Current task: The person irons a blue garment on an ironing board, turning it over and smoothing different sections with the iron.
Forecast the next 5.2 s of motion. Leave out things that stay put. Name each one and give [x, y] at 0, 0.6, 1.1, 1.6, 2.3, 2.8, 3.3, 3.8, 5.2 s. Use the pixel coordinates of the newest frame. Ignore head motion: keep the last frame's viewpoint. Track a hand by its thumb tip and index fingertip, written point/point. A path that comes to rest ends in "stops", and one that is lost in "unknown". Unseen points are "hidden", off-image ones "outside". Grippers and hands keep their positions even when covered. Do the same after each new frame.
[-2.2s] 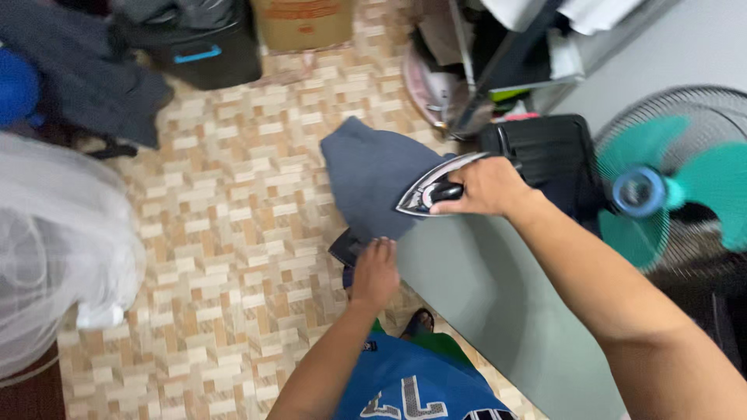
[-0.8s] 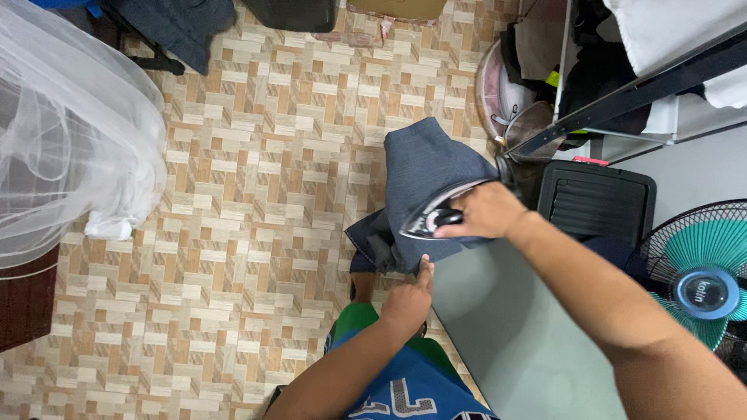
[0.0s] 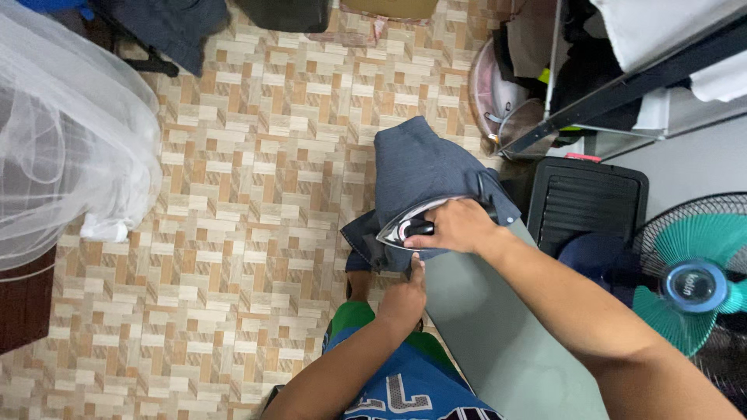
black and silver clothes iron: [420, 225] [628, 372] outside outside outside outside outside stops
blue-grey garment: [425, 177] [425, 177] [425, 177] [425, 177] [425, 177] [425, 177] [420, 202] [432, 203] [365, 338]
left hand: [412, 293]/[417, 265] [443, 288]/[435, 259] [573, 394]/[568, 361] outside outside/[557, 406] [506, 315]/[506, 312] [384, 223]/[371, 231] [376, 212]/[375, 218] [418, 388]/[409, 345]
right hand: [409, 248]/[432, 226] [646, 376]/[646, 376] outside outside outside outside [452, 315]/[454, 321] [418, 248]/[424, 254] [412, 380]/[414, 317]

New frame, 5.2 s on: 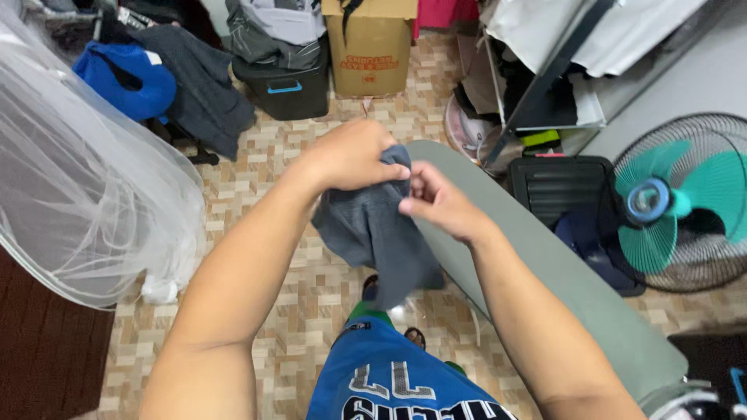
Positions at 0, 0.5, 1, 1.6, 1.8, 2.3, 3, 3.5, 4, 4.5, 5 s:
blue-grey garment: [379, 231] [433, 297] [485, 352] [564, 336] [567, 329] [613, 365] [507, 190] [466, 219] [453, 214] [449, 225] [467, 199]
left hand: [405, 178]/[398, 168] [387, 235]/[384, 234] [504, 313]/[500, 289] [587, 272]/[585, 255] [573, 277]/[572, 258] [513, 329]/[496, 311] [425, 129]/[426, 139] [390, 163]/[391, 176] [366, 150]/[366, 159] [361, 202]/[353, 219] [495, 283]/[475, 239]
right hand: [406, 200]/[402, 171] [493, 251]/[491, 259] [511, 316]/[525, 296] [613, 377]/[616, 355] [626, 356]/[640, 333] outside/[739, 377] [579, 128]/[615, 100] [544, 284]/[564, 299] [548, 264]/[546, 267] [515, 282]/[517, 288] [513, 262]/[516, 273]

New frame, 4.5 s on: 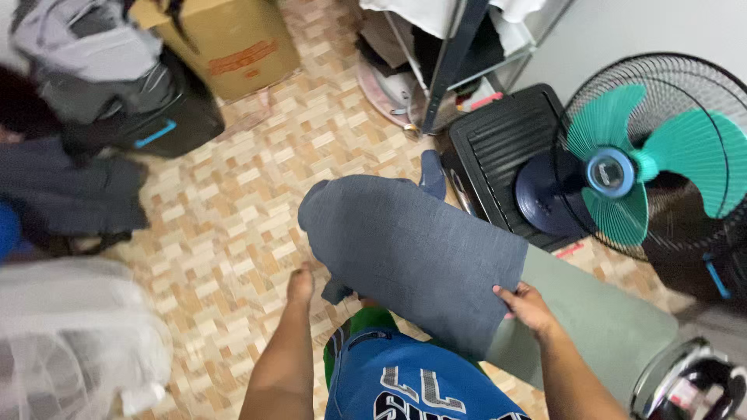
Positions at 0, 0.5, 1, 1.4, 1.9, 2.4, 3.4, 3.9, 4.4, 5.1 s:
blue-grey garment: [409, 254] [407, 246] [416, 244] [442, 246] [425, 245] [446, 251] [435, 247] [423, 247] [424, 243] [438, 249]
left hand: [308, 252]/[308, 267] [473, 329]/[437, 288] [465, 353]/[455, 318] [513, 361]/[513, 329] [412, 273]/[406, 259] [340, 190]/[323, 178] [349, 146]/[346, 149] [307, 185]/[311, 191] [306, 167]/[312, 172] [389, 243]/[368, 213]
right hand: [496, 289]/[499, 288] [487, 281]/[494, 291] [517, 231]/[518, 241] [575, 238]/[567, 240] [542, 263]/[543, 273] [564, 265]/[562, 279] [584, 254]/[588, 257] [567, 243]/[571, 246] [567, 238]/[570, 241] [541, 299]/[567, 287]

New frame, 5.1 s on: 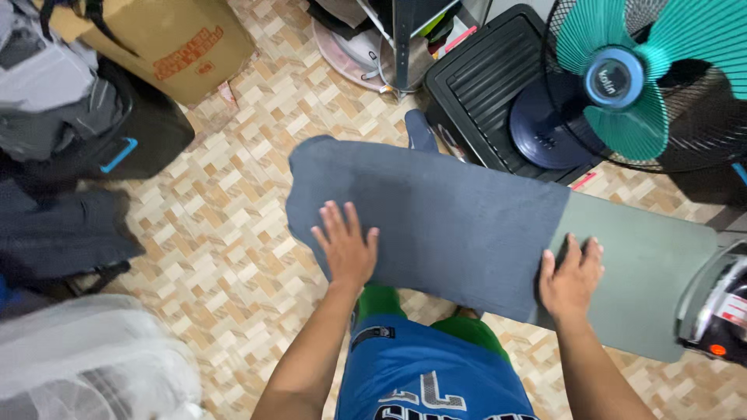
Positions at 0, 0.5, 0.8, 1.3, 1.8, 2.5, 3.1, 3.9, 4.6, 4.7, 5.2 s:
black and silver clothes iron: [718, 306] [718, 306] [718, 306] [718, 306] [718, 306] [718, 306] [732, 285] [554, 240] [394, 188] [374, 177] [398, 200]
blue-grey garment: [426, 224] [406, 213] [419, 208] [425, 205] [422, 205] [413, 214] stops
left hand: [373, 228]/[343, 202] [506, 297]/[492, 260] [531, 313]/[514, 271] [535, 296]/[532, 294] [528, 284]/[524, 282] [483, 277]/[450, 250] [535, 271]/[526, 234] [378, 173]/[352, 146] [340, 210]/[312, 189] [339, 210]/[311, 189] [333, 212]/[305, 193]
right hand: [546, 254]/[572, 236] [545, 175]/[552, 179] [566, 167]/[568, 176] [577, 164]/[584, 166] [585, 169]/[600, 163] [615, 258]/[617, 240] [742, 287]/outside [588, 252]/[586, 239] [391, 182]/[409, 171] [369, 170]/[390, 159] [396, 200]/[415, 188]

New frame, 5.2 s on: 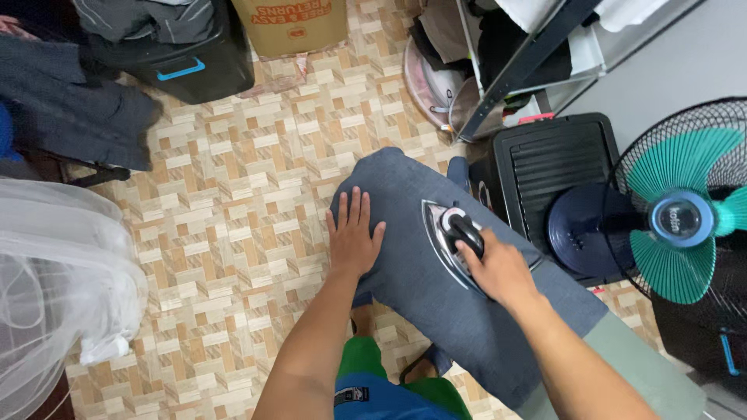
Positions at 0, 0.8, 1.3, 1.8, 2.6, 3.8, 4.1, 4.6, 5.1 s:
black and silver clothes iron: [456, 243] [409, 266] [361, 221] [445, 314] [475, 288] [553, 366] [559, 318] [576, 347] [620, 325]
left hand: [382, 224]/[363, 194] [363, 254]/[330, 207] [363, 254]/[330, 210] [386, 265]/[372, 235] [411, 289]/[389, 250] [465, 320]/[443, 265] [480, 338]/[470, 275] stops
right hand: [459, 243]/[477, 239] [411, 264]/[421, 259] [365, 211]/[379, 205] [447, 302]/[459, 294] [468, 266]/[485, 269] [531, 345]/[540, 350] [539, 294]/[549, 302] [551, 324]/[560, 330] [598, 295]/[607, 303]

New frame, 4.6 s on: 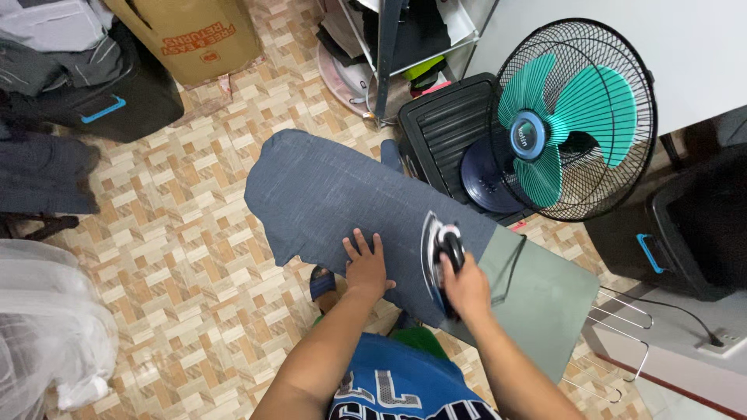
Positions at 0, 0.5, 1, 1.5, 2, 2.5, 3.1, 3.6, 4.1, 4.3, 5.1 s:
black and silver clothes iron: [445, 262] [478, 235] [479, 295] [385, 270] [372, 271] [403, 274] [348, 198] [445, 249] [476, 256] [490, 279] [713, 318]
left hand: [393, 285]/[374, 233] [394, 284]/[375, 231] [385, 285]/[368, 237] [324, 281]/[307, 249] [314, 278]/[301, 246] [337, 265]/[306, 245] [343, 269]/[313, 247] [343, 261]/[318, 245] [353, 268]/[330, 249] [348, 274]/[331, 260] [435, 314]/[431, 277]
right hand: [443, 256]/[458, 262] [480, 223]/[495, 230] [476, 295]/[483, 299] [383, 278]/[392, 268] [369, 277]/[378, 264] [400, 273]/[417, 267] [340, 186]/[359, 185] [444, 237]/[459, 240] [479, 245]/[490, 257] [491, 269]/[499, 279] [716, 324]/[733, 331]

